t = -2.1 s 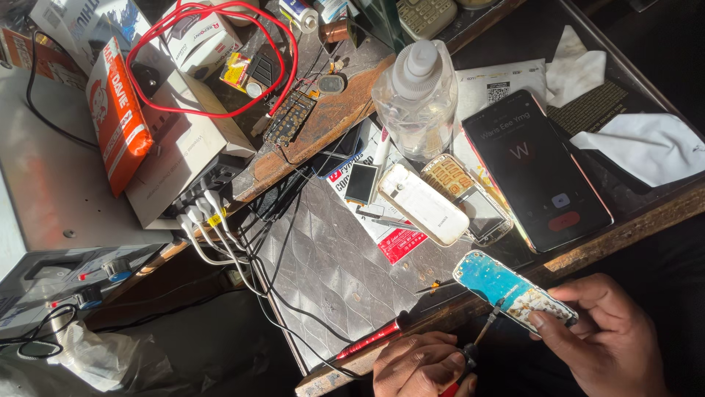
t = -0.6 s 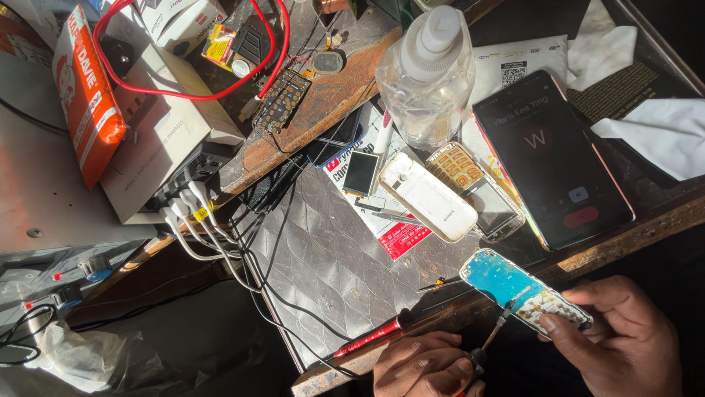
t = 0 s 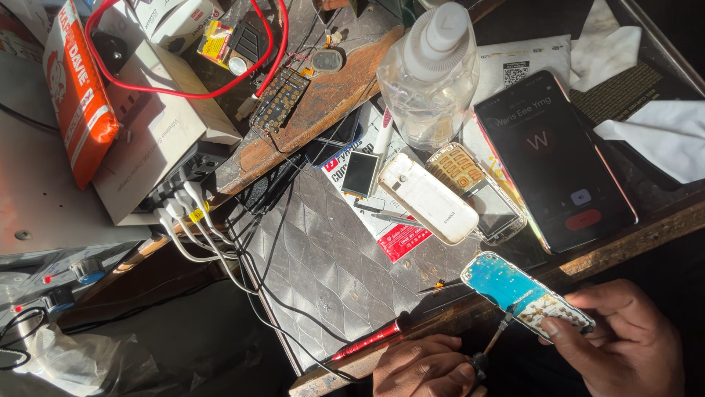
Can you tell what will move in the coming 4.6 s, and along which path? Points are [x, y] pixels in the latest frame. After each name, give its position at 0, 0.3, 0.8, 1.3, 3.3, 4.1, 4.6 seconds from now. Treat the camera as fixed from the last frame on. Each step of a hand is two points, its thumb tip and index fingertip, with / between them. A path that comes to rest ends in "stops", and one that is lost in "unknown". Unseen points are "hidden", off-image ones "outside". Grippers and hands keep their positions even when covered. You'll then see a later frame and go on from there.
blue and white phone circuit board: [525, 296] [525, 296] [522, 294] [520, 292] hidden [509, 285] [513, 284]
red-handled soldering iron: [478, 363] [478, 364] [477, 361] [476, 361] [462, 333] [446, 327] [462, 346]
left hand: [491, 380]/[463, 373] [490, 380]/[465, 375] [491, 376]/[463, 370] [488, 372]/[461, 372] [445, 339]/[438, 342] [425, 319]/[423, 309] [461, 359]/[443, 359]

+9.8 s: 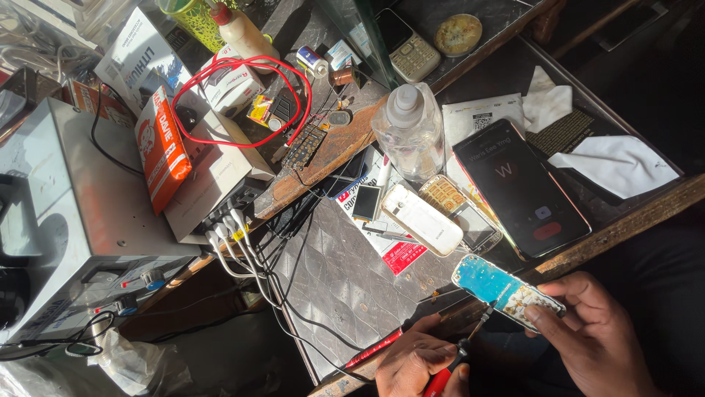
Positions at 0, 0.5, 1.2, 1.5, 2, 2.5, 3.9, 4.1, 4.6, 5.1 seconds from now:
left hand: [463, 357]/[447, 360] [463, 357]/[446, 360] [464, 353]/[447, 359] [466, 354]/[450, 358] [470, 353]/[453, 358] [469, 354]/[451, 360] [478, 361]/[455, 361] stops

